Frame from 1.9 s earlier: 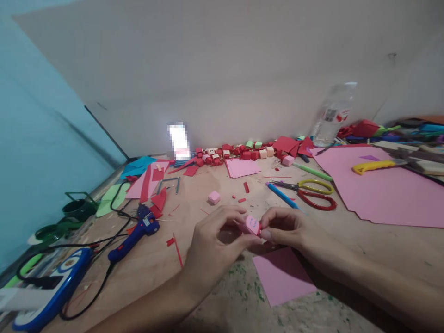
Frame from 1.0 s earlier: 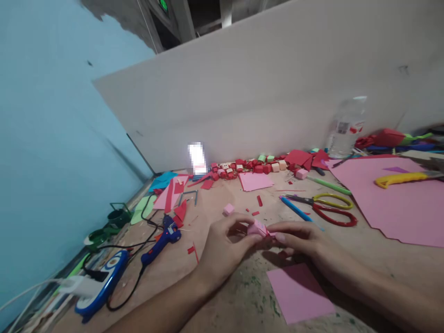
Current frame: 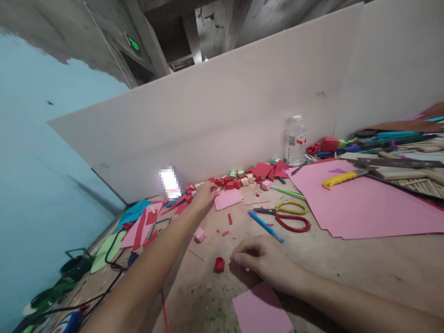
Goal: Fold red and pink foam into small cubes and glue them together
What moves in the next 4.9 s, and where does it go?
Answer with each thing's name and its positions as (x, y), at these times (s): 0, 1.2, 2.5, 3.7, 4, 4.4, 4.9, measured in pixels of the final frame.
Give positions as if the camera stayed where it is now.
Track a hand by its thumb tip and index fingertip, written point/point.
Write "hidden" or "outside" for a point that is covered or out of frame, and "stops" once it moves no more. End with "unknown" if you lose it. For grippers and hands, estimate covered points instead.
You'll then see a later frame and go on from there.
small red cube: (219, 265) (219, 265) (233, 273) (236, 261) (221, 253) stops
small pink cube: (199, 235) (199, 235) (199, 235) (210, 247) (215, 252) hidden hidden
left hand: (221, 189)/(219, 184) (209, 239)/(214, 234) (233, 281)/(236, 267) (202, 240)/(205, 239) (217, 254)/(218, 245) (226, 281)/(237, 269) (217, 263)/(225, 259)
right hand: (234, 263)/(236, 274) (229, 258)/(232, 263) (225, 269)/(228, 264) (231, 263)/(235, 252) (232, 247)/(238, 240) (229, 277)/(229, 265) (235, 275)/(239, 277)

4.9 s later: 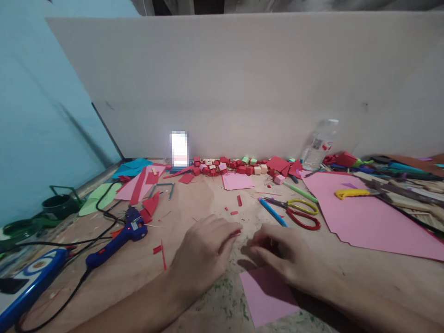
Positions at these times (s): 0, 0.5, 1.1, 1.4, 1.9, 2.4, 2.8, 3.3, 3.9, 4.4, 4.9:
small pink square sheet: (268, 295) (257, 293) (255, 249) (252, 247) (254, 259) (256, 261) (256, 261) (255, 262) (256, 261) (255, 259) (256, 266)
left hand: (234, 235)/(244, 234) (220, 219)/(224, 221) (253, 254)/(250, 252) (251, 250)/(252, 246) (251, 247)/(251, 245) (249, 252)/(253, 256) (248, 251)/(251, 262) (251, 251)/(253, 262) (251, 251)/(255, 261) (252, 251)/(252, 266) (253, 251)/(253, 268)
right hand: (251, 250)/(251, 253) (257, 327)/(243, 287) (245, 257)/(239, 236) (247, 243)/(238, 229) (244, 266)/(243, 265) (245, 268)/(244, 264) (245, 262)/(244, 264) (243, 258)/(244, 265) (244, 256)/(247, 266) (242, 260)/(247, 267) (246, 254)/(250, 265)

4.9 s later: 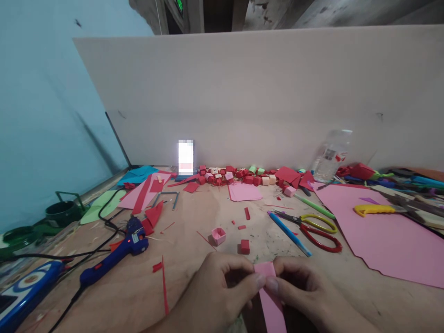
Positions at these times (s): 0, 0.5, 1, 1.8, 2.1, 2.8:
small pink square sheet: (270, 296) (270, 304) (269, 301) (269, 300) (267, 271) (269, 295)
left hand: (267, 278)/(267, 299) (264, 283)/(266, 304) (266, 283)/(270, 306) (266, 281)/(269, 297) (253, 281)/(268, 279) (266, 281)/(268, 301)
right hand: (260, 282)/(263, 294) (259, 290)/(265, 297) (259, 286)/(268, 297) (258, 281)/(265, 295) (271, 251)/(284, 299) (256, 292)/(259, 307)

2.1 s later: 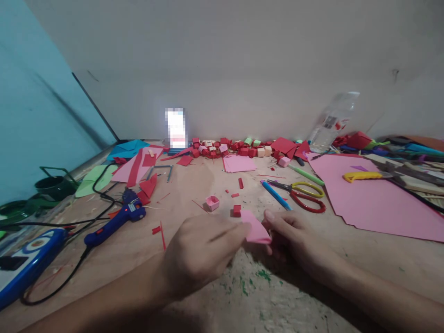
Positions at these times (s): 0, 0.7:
small pink square sheet: (254, 228) (254, 246)
left hand: (240, 237)/(254, 234) (252, 236)/(253, 251)
right hand: (258, 213)/(267, 249) (242, 244)/(245, 256)

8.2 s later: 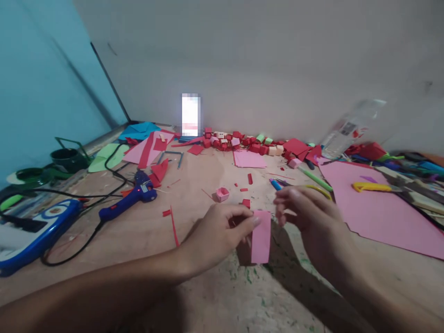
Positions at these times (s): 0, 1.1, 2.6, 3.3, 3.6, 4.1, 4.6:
small pink square sheet: (261, 237) (260, 234) (259, 245) (260, 223) (259, 222) (256, 223) (257, 233)
left hand: (261, 220)/(258, 238) (261, 223)/(257, 243) (261, 225)/(257, 241) (259, 228)/(260, 237) (272, 243)/(265, 236) (263, 222)/(261, 230) (260, 226)/(248, 244)
right hand: (281, 191)/(273, 203) (259, 218)/(262, 227) (253, 228)/(260, 248) (264, 225)/(261, 248) (262, 220)/(266, 239) (260, 220)/(260, 238) (259, 221)/(267, 242)

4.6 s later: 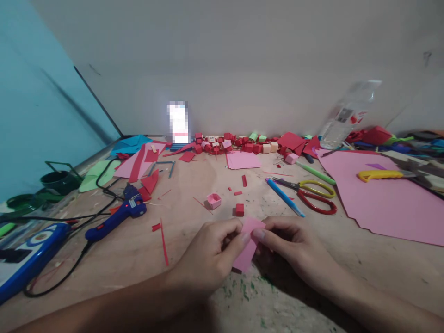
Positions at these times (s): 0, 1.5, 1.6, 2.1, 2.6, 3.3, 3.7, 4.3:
small pink square sheet: (248, 243) (258, 246) (259, 245) (251, 224) (260, 218) (262, 222) (255, 219) (257, 224)
left hand: (251, 235)/(239, 256) (262, 251)/(256, 254) (260, 249)/(254, 254) (253, 231)/(253, 229) (250, 234)/(249, 229) (253, 233)/(253, 241) (247, 224)/(244, 233) (251, 224)/(244, 237)
right hand: (248, 230)/(260, 253) (248, 235)/(247, 231) (248, 237)/(248, 233) (252, 221)/(254, 234) (260, 216)/(262, 225) (259, 221)/(253, 220) (248, 238)/(242, 225) (247, 232)/(251, 240)

